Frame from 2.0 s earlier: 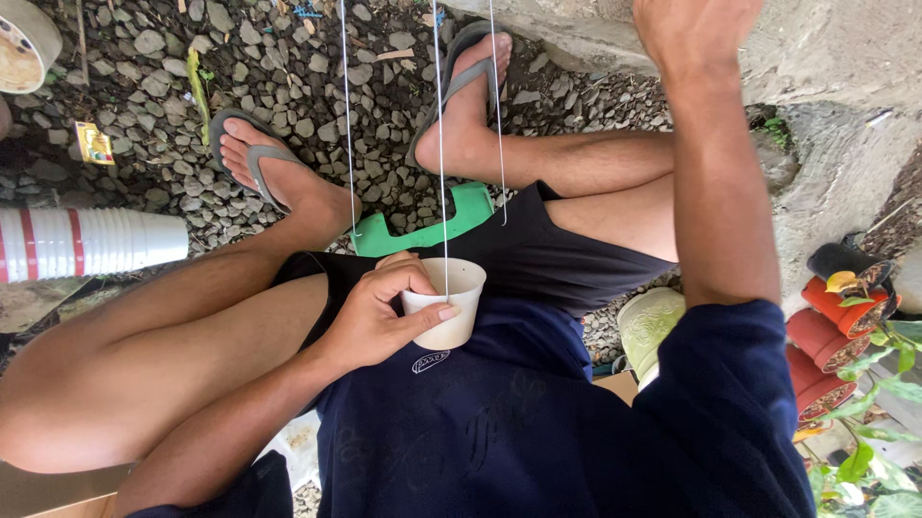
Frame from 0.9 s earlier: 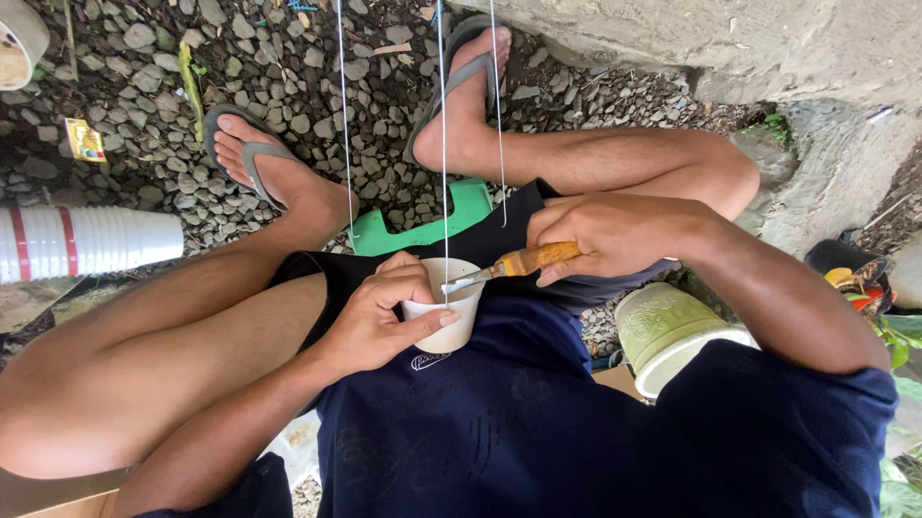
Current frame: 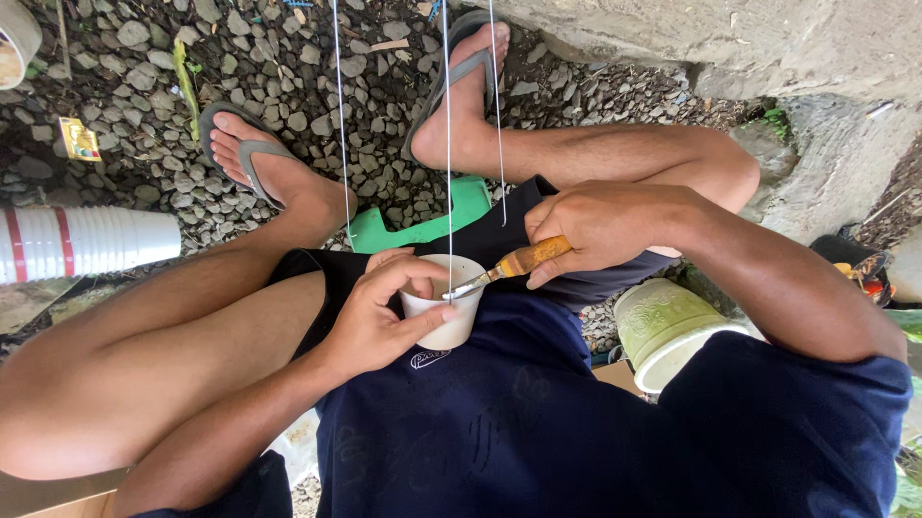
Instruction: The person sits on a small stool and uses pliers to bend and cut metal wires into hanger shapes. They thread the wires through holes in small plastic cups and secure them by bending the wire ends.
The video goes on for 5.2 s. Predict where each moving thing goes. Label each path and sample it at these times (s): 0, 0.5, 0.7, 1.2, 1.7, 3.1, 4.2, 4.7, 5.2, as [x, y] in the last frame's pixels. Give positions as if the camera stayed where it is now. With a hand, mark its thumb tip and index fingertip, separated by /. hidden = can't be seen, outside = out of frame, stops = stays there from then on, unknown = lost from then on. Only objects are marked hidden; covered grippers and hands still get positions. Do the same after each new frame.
yellow-handled pliers: [516, 263] [518, 266] [519, 271] [517, 273] [516, 271] [511, 261] [514, 261] [517, 278] [514, 287]
left hand: [452, 314]/[447, 282] [455, 311]/[459, 294] [454, 314]/[460, 297] [452, 303]/[450, 299] [452, 311]/[456, 299] [444, 304]/[449, 288] [436, 289]/[446, 278] [441, 304]/[446, 298] [442, 304]/[445, 301]
right hand: [537, 290]/[562, 265] [538, 289]/[550, 267] [537, 296]/[544, 271] [535, 299]/[549, 273] [536, 300]/[537, 277] [532, 292]/[553, 263] [539, 287]/[516, 269] [546, 297]/[528, 284] [537, 308]/[525, 288]

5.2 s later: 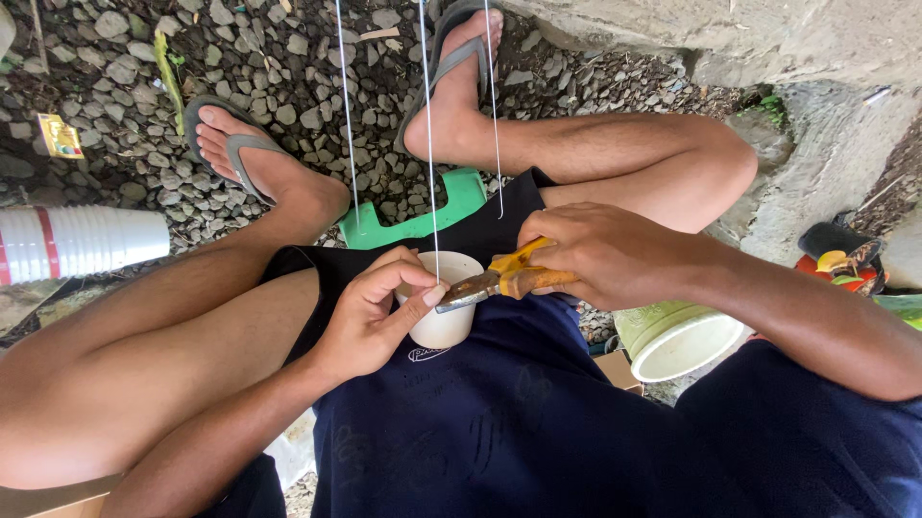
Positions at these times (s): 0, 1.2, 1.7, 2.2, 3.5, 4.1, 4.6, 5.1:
yellow-handled pliers: [511, 276] [512, 281] [514, 281] [516, 281] [516, 281] [517, 281] [602, 95] outside
three-pronged wire hanger: [429, 135] [423, 133] [426, 131] [428, 134] [429, 133] [428, 133] [407, 123] [385, 96]
left hand: [437, 295]/[441, 292] [438, 292]/[437, 290] [439, 292]/[441, 293] [442, 295]/[440, 293] [442, 293]/[438, 297] [440, 291]/[437, 295] [441, 300]/[428, 293] [435, 298]/[461, 271]
right hand: [535, 297]/[523, 277] [536, 306]/[513, 284] [536, 305]/[514, 280] [536, 302]/[531, 274] [543, 297]/[538, 274] [541, 296]/[537, 273] [592, 138]/[597, 127] [588, 6]/outside

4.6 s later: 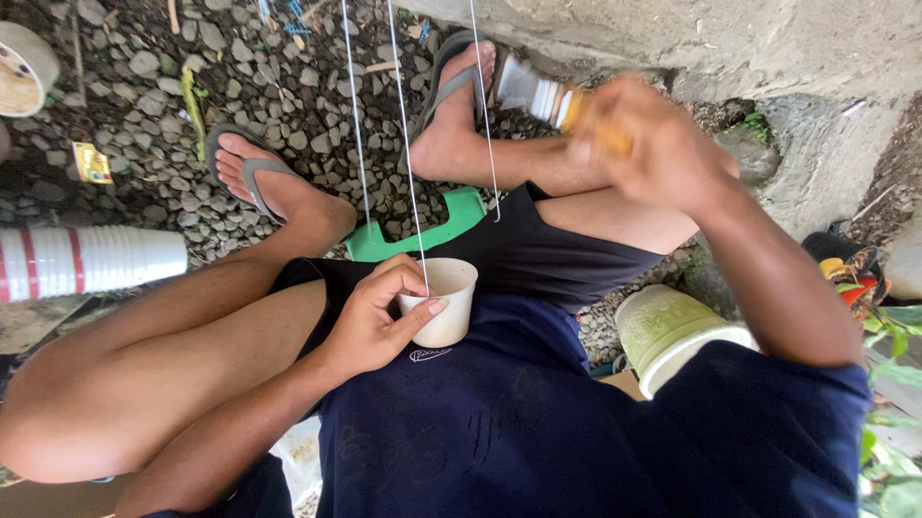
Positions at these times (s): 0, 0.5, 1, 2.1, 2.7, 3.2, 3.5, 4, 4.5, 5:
small white plastic cup: [439, 302] [442, 302] [442, 301] [430, 268] [423, 269] [412, 265] stops
yellow-handled pliers: [576, 112] [618, 14] stops
three-pronged wire hanger: [406, 144] [386, 120] [358, 77] [584, 35] [462, 109] [427, 116] [432, 118] [419, 121] [418, 119] [409, 118]
left hand: [440, 307]/[427, 301] [433, 305]/[457, 278] [469, 318]/[449, 290] [422, 299]/[418, 288] [419, 289]/[410, 280] [413, 274]/[411, 270] [410, 268]/[410, 267] stops
right hand: [575, 153]/[580, 143] [566, 38]/[628, 3] [424, 193]/[413, 208] [600, 100]/[583, 120] [471, 227]/[455, 203] [447, 247]/[444, 214] [445, 247]/[439, 219] [434, 252]/[429, 232] stops

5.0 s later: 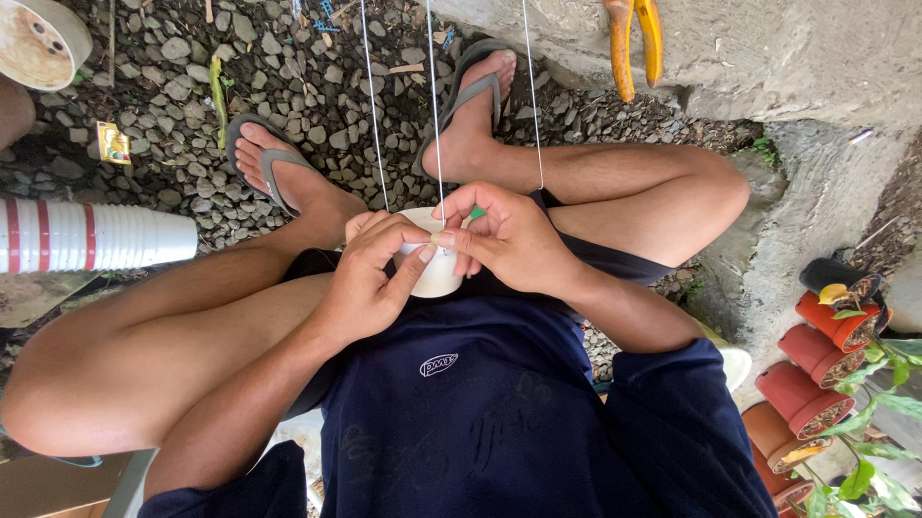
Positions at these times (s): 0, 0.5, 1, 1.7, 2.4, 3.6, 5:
small white plastic cup: [429, 253] [426, 257] [424, 262] [433, 270] [430, 279] [439, 292] [442, 294]
yellow-handled pliers: [631, 26] [631, 26] [631, 26] [631, 26] [630, 19] [509, 261] [508, 263]
three-pronged wire hanger: [435, 109] [438, 106] [433, 109] [430, 119] [429, 127] [423, 148] [430, 150]
left hand: [431, 253]/[431, 249] [438, 279]/[424, 253] [445, 264]/[421, 251] [438, 279]/[417, 268] [435, 286]/[423, 277] [438, 302]/[433, 287] [436, 299]/[450, 278]
right hand: [444, 237]/[441, 218] [446, 238]/[443, 227] [437, 245]/[440, 231] [467, 233]/[468, 208] [604, 35]/outside [524, 289]/[535, 273] [523, 292]/[534, 274]

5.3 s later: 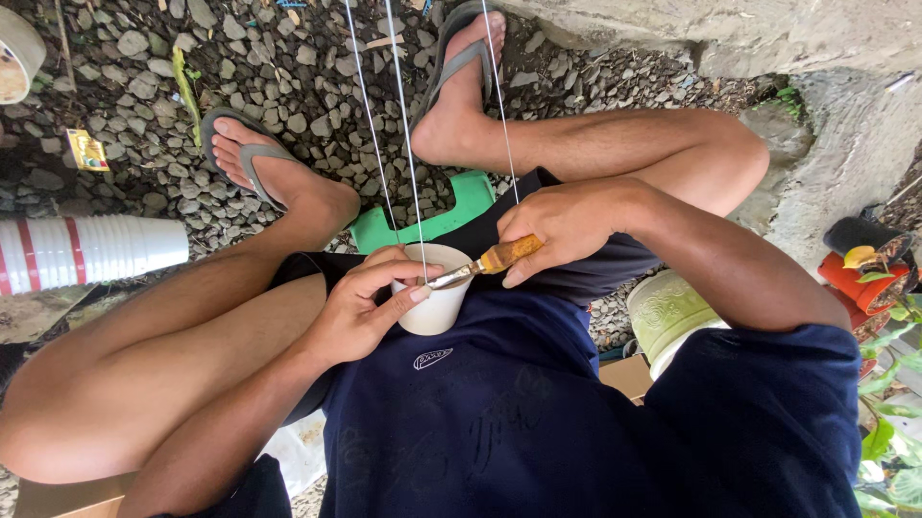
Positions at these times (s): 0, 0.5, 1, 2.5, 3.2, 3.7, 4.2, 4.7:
yellow-handled pliers: [498, 256] [499, 255] [501, 258] [497, 266] [494, 276] stops
three-pronged wire hanger: [408, 134] [401, 134] [400, 135] [410, 138] [413, 141] stops
right hand: [512, 289]/[526, 267] [509, 283]/[530, 262] [510, 290]/[537, 264] [520, 291]/[513, 279] [509, 306]/[511, 284] [510, 308]/[508, 286] [514, 306]/[513, 282] [510, 308]/[516, 287]

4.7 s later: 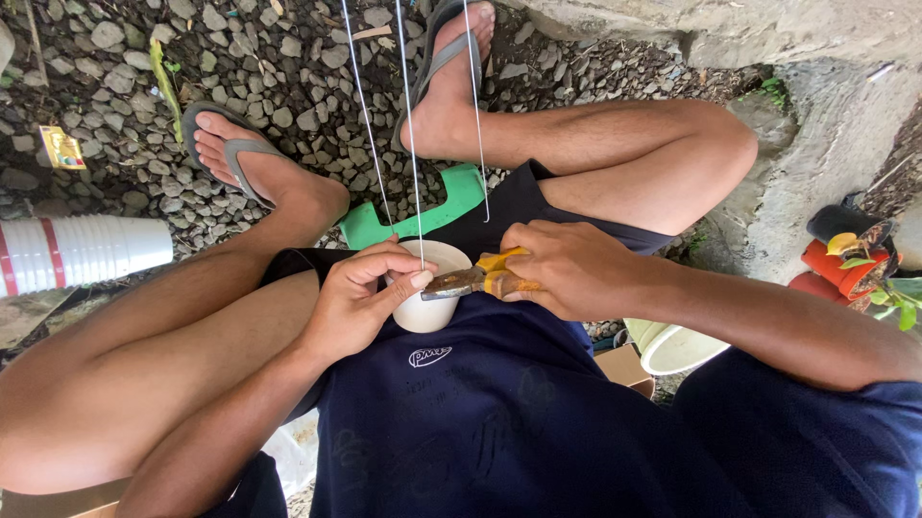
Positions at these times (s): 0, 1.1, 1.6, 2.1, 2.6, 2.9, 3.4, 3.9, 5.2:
small white plastic cup: [428, 286] [426, 288] [427, 289] [427, 288] [432, 285] [429, 277] [430, 283] [446, 267] [406, 268]
yellow-handled pliers: [496, 273] [494, 272] [494, 276] [502, 267] outside outside stops
three-pronged wire hanger: [411, 129] [414, 129] [424, 131] [413, 130] [409, 109] [400, 96] [384, 96] [465, 86] [423, 123]
left hand: [423, 281]/[431, 270] [422, 280]/[431, 270] [426, 282]/[434, 276] [422, 281]/[431, 271] [427, 293]/[421, 232] [429, 294]/[445, 268] [423, 302]/[420, 285] [431, 301]/[423, 278] [413, 288]/[417, 270]
right hand: [507, 301]/[513, 280] [508, 297]/[510, 275] [508, 298]/[508, 275] [515, 291]/[515, 272] outside [556, 69]/[610, 29] [430, 179]/[421, 209] [480, 199]/[463, 209] [444, 260]/[439, 234]

